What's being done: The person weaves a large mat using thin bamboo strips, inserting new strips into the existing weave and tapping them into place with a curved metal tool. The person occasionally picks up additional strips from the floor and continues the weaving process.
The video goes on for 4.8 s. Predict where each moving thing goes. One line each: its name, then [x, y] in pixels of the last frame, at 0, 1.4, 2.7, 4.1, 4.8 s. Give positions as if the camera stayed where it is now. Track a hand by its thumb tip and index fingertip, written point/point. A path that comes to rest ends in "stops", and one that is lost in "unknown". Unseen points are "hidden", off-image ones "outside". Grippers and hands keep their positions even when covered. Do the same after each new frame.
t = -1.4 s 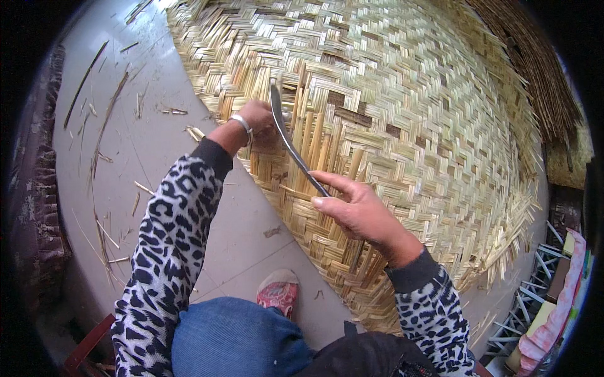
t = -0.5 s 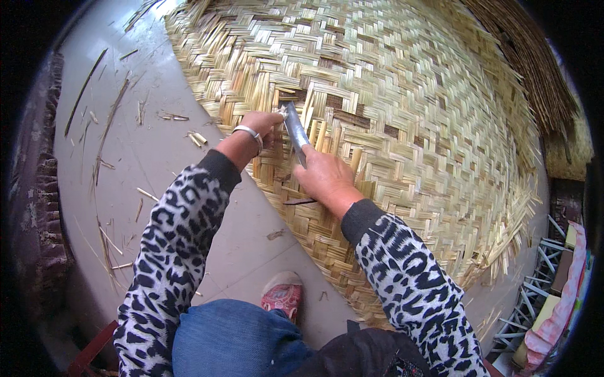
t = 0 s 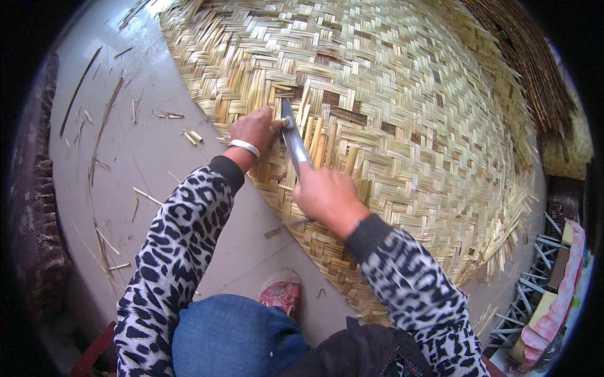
curved metal tool: [296, 147] [304, 148] [302, 153] [306, 151] [303, 173]
left hand: [283, 122]/[265, 124] [280, 119]/[282, 121] [292, 119]/[288, 120] [282, 136]/[269, 133] [290, 140]/[283, 145]
right hand: [304, 189]/[310, 177] [317, 184]/[317, 168] [309, 183]/[312, 171] [316, 193]/[320, 179] [332, 232]/[323, 203]

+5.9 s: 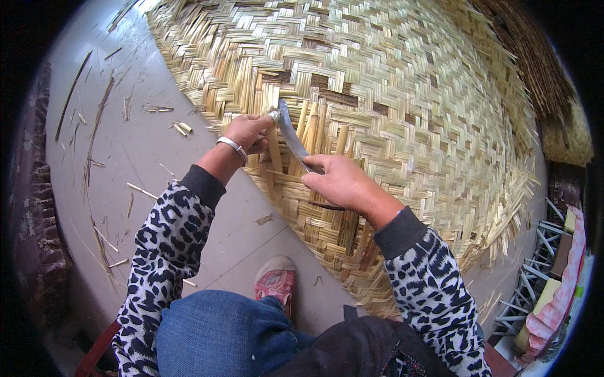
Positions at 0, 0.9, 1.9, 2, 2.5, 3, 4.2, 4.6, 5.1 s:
curved metal tool: [295, 144] [298, 144] [387, 159] [381, 151] [381, 132] [375, 131] [416, 223] [416, 223] hidden
pale yellow bamboo strip: hidden hidden hidden hidden hidden hidden hidden [368, 376] [386, 362]
left hand: [274, 116]/[271, 125] [279, 129]/[266, 127] [276, 184]/[270, 181] [268, 211]/[261, 208] [150, 286]/[148, 287] [175, 315]/[178, 319] [485, 206]/[480, 203] [461, 272]/[463, 265] [475, 272]/[477, 267]
right hand: [304, 177]/[307, 161] [314, 179]/[319, 172] [398, 193]/[401, 178] [404, 196]/[407, 180] [417, 189]/[414, 175] [411, 183]/[406, 168] [375, 368]/[372, 369] outside [376, 367]/[375, 367]

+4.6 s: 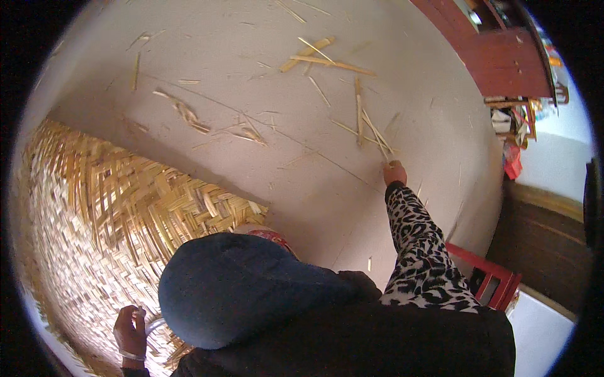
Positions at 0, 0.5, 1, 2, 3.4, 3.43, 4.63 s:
pale yellow bamboo strip: [377, 135] [346, 123] [326, 144] [321, 155] [321, 155] [321, 155] [323, 147]
tan pointed bamboo strip: hidden [416, 202] [416, 202] [406, 187] [386, 158] [294, 164] [294, 164]
left hand: [140, 312]/[136, 312] [120, 277]/[116, 273] [130, 253]/[125, 248] [135, 243]/[134, 234] [138, 245]/[136, 239] [139, 245]/[136, 239] [210, 234]/[208, 229]
right hand: [383, 163]/[391, 164] [350, 150]/[353, 146] [327, 160]/[328, 162] [395, 203]/[398, 205] [393, 162]/[394, 163] [391, 165]/[394, 165] [321, 151]/[330, 146]

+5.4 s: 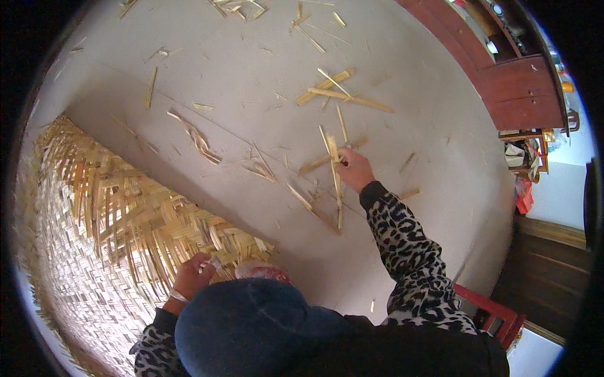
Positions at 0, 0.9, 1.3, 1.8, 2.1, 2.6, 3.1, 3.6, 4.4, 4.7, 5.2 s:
pale yellow bamboo strip: [335, 168] [322, 150] [322, 150] [322, 150] [322, 150] [322, 150] [322, 150] [322, 150] hidden hidden hidden
long yellow bamboo strip: [350, 99] [312, 119] [308, 123] [308, 123] [308, 123] [308, 123] [308, 123] [308, 123] [308, 123] [308, 123] hidden
short yellow bamboo strip: [152, 88] [152, 88] [152, 88] [152, 88] [154, 96] [201, 90] [219, 73] stops
golden bamboo strip: hidden hidden hidden hidden hidden hidden [306, 17] [312, 20] [206, 157] [185, 196] [151, 233]
left hand: [212, 266]/[208, 259] [201, 250]/[197, 245] [201, 210]/[199, 207] [204, 213]/[192, 193] [202, 212]/[193, 194] [197, 206]/[190, 194] [194, 209]/[187, 192] [197, 207]/[190, 198] [180, 167]/[182, 161] [167, 213]/[176, 214] [145, 272]/[150, 265]
right hand: [336, 163]/[338, 156] [328, 117]/[329, 116] [294, 96]/[295, 90] [161, 97]/[153, 90] [165, 92]/[167, 91] [195, 79]/[199, 82] [286, 35]/[301, 17] [297, 35]/[303, 29] [222, 159]/[222, 153] [205, 182]/[196, 174] [138, 197]/[138, 202]

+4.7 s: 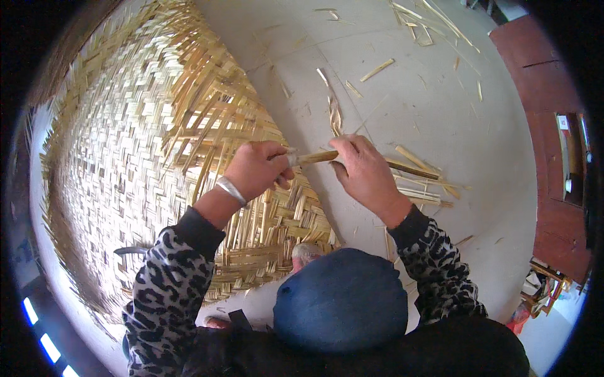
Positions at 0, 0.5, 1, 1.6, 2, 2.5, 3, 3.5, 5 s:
golden bamboo strip: [323, 156] [275, 173] [192, 218] [105, 241] [108, 311] [184, 333] [175, 331] stops
short pale bamboo piece: hidden [230, 163] [202, 208] [175, 271] [168, 292] [162, 311] [154, 304] [161, 301] [159, 297]
left hand: [287, 158]/[290, 163] [227, 197]/[234, 193] [199, 229]/[211, 225] [114, 245]/[121, 241] [110, 310]/[113, 304] [193, 329]/[194, 328] [174, 308]/[161, 303] [177, 308]/[162, 306] [161, 301]/[159, 300]
right hand: [341, 156]/[340, 145] [308, 128]/[293, 130] [204, 150]/[199, 152] [94, 191]/[91, 165] [107, 303]/[108, 294] [163, 311]/[167, 305] [156, 305]/[159, 298] [160, 300]/[163, 293] [135, 292]/[133, 284]

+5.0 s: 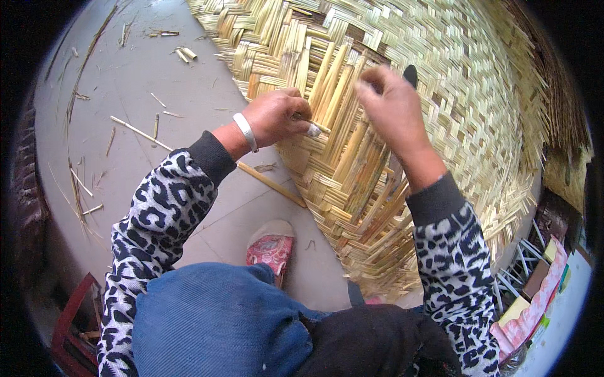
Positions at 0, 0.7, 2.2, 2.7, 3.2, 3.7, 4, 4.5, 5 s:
curved metal tool: [411, 77] [411, 77] [404, 119] [436, 118] [338, 114] [338, 112] [331, 107] [334, 108] [345, 158]
left hand: [305, 125]/[304, 116] [300, 95]/[293, 100] [284, 120]/[294, 103] [330, 81]/[320, 80] [306, 81]/[304, 86] [314, 71]/[311, 77] [313, 76]/[306, 83] [317, 78]/[303, 83] [316, 80]/[296, 76]
right hand: [356, 88]/[363, 82] [329, 69]/[334, 64] [389, 164]/[406, 137] [422, 159]/[433, 139] [339, 164]/[337, 141] [334, 144]/[334, 131] [323, 136]/[327, 121] [324, 139]/[329, 121] [359, 221]/[361, 196]

